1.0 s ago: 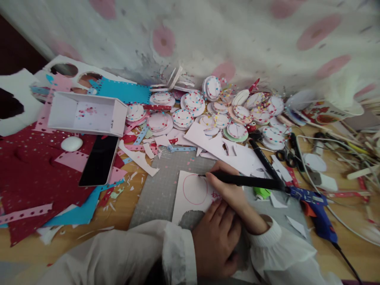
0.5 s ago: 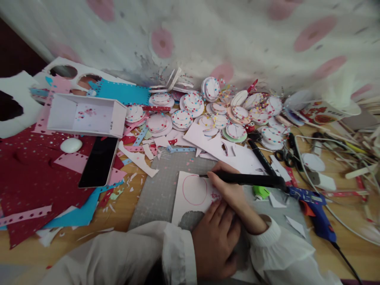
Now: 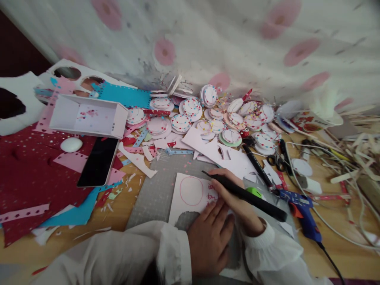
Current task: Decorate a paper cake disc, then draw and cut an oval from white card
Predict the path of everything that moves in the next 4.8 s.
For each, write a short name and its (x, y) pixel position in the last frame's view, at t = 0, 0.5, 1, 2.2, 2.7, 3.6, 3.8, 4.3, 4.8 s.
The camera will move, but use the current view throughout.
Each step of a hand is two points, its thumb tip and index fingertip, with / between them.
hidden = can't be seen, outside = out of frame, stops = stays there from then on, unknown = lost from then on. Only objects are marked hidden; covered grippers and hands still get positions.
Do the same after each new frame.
black craft knife: (246, 196) (244, 193) (242, 201) (245, 206) (245, 209) (236, 211) (238, 212) (240, 209) (241, 210)
right hand: (214, 179)/(210, 176) (211, 180)/(207, 179) (208, 183)/(204, 183) (212, 183)/(207, 187) (211, 185)/(207, 188) (207, 185)/(207, 192) (209, 185)/(208, 190) (208, 185)/(208, 191) (209, 185)/(211, 193)

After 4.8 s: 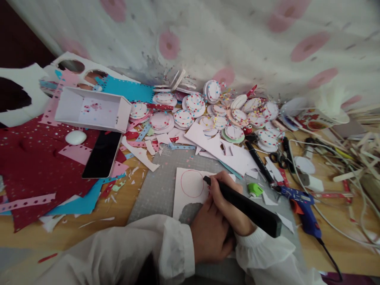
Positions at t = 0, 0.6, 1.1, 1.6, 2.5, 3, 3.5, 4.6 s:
black craft knife: (243, 203) (243, 203) (240, 216) (235, 222) (242, 195) (243, 195) (244, 195) (241, 223)
left hand: (241, 242)/(241, 210) (242, 240)/(245, 212) (240, 240)/(245, 213) (236, 240)/(241, 211) (124, 147)/(97, 138) (123, 149)/(108, 129) unknown
right hand: (211, 179)/(213, 186) (211, 181)/(214, 190) (211, 192)/(214, 196) (212, 195)/(214, 200) (216, 185)/(218, 186) (216, 185)/(218, 186) (217, 186)/(218, 186) (208, 193)/(210, 194)

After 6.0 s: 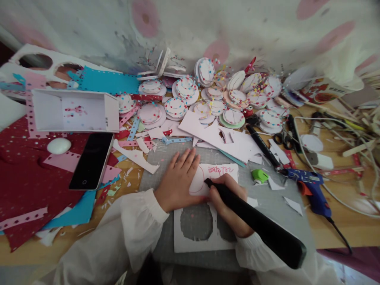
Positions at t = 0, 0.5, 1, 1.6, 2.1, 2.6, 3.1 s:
black craft knife: (254, 219) (244, 225) (244, 230) (240, 233) (238, 233) (235, 233) (306, 242)
white card with cut-out holes and red writing: (210, 207) (210, 207) (210, 207) (210, 207) (210, 207) (210, 207) (197, 214)
left hand: (208, 196)/(200, 157) (205, 192)/(200, 157) (207, 193)/(199, 157) (206, 192)/(199, 157) (206, 191)/(199, 157) (206, 193)/(199, 157) (190, 211)/(196, 160)
right hand: (213, 186)/(214, 188) (211, 189)/(214, 192) (210, 192)/(213, 197) (208, 194)/(211, 198) (207, 196)/(208, 200) (207, 198)/(209, 201) (241, 193)/(244, 187)

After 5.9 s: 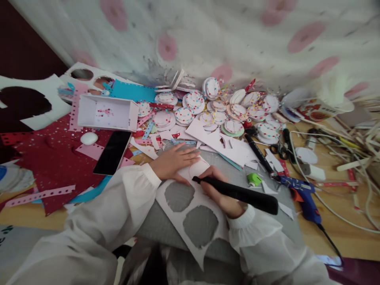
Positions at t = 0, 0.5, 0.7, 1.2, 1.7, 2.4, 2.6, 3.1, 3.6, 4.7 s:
black craft knife: (236, 192) (242, 186) (236, 190) (230, 195) (233, 193) (238, 193) (240, 191) (231, 202) (238, 192) (263, 178)
white card with cut-out holes and red writing: (195, 201) (202, 194) (199, 193) (199, 193) (199, 193) (199, 193) (199, 193) (198, 198) (198, 199) (204, 198)
left hand: (190, 182)/(202, 160) (202, 189)/(203, 156) (202, 188)/(203, 155) (201, 186)/(202, 156) unknown
right hand: (203, 183)/(202, 181) (209, 174)/(210, 170) (206, 176)/(205, 173) (202, 178)/(203, 177) (204, 179)/(202, 177) (208, 183)/(204, 181) (210, 182)/(206, 182) (204, 186)/(203, 184) (209, 186)/(204, 185) (226, 172)/(226, 169)

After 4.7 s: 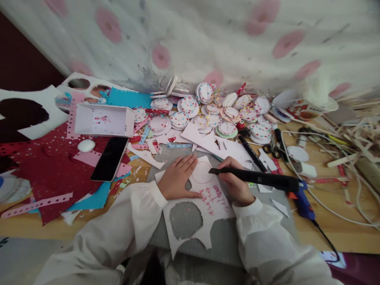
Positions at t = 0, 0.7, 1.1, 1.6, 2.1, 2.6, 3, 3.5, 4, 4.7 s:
black craft knife: (255, 177) (272, 197) (248, 196) (225, 200) (222, 203) (223, 200) (222, 206) (226, 200) (229, 204) (231, 204)
white card with cut-out holes and red writing: (201, 199) (215, 208) (217, 204) (212, 199) (212, 199) (212, 199) (212, 199) (210, 209) (212, 202) (212, 202)
left hand: (203, 199)/(199, 161) (189, 203)/(192, 169) (193, 199)/(189, 167) (194, 196)/(191, 167) (194, 194)/(191, 168) (194, 195)/(191, 167) (193, 195)/(191, 167) (193, 194)/(194, 167) (194, 194)/(194, 166) (193, 196)/(194, 166)
right hand: (221, 173)/(221, 170) (229, 181)/(231, 173) (211, 183)/(212, 177) (197, 186)/(196, 182) (194, 188)/(193, 186) (195, 188)/(195, 187) (194, 190)/(194, 189) (197, 189)/(195, 187) (198, 192)/(196, 192) (202, 193)/(200, 194)

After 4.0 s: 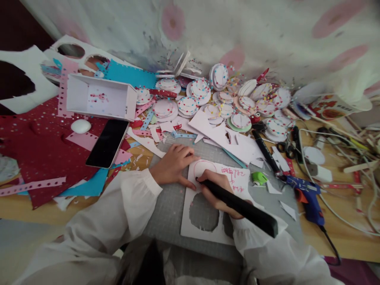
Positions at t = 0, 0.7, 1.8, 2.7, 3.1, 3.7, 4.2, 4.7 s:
black craft knife: (237, 204) (240, 205) (252, 197) (258, 195) (273, 190) (318, 198) (253, 212) (226, 212)
white card with cut-out holes and red writing: (218, 210) (218, 210) (218, 210) (218, 210) (218, 210) (232, 206) (223, 198) (222, 193)
left hand: (198, 189)/(199, 160) (197, 192)/(199, 159) (196, 193)/(199, 159) (196, 192)/(199, 158) (196, 190)/(199, 160) (198, 201)/(189, 172) (198, 201)/(189, 168) (192, 198)/(189, 169)
right hand: (203, 187)/(201, 188) (207, 190)/(205, 191) (215, 190)/(213, 191) (218, 189)/(216, 192) (230, 168)/(231, 164) (263, 166)/(265, 158) (211, 178)/(217, 173) (193, 189)/(197, 183)

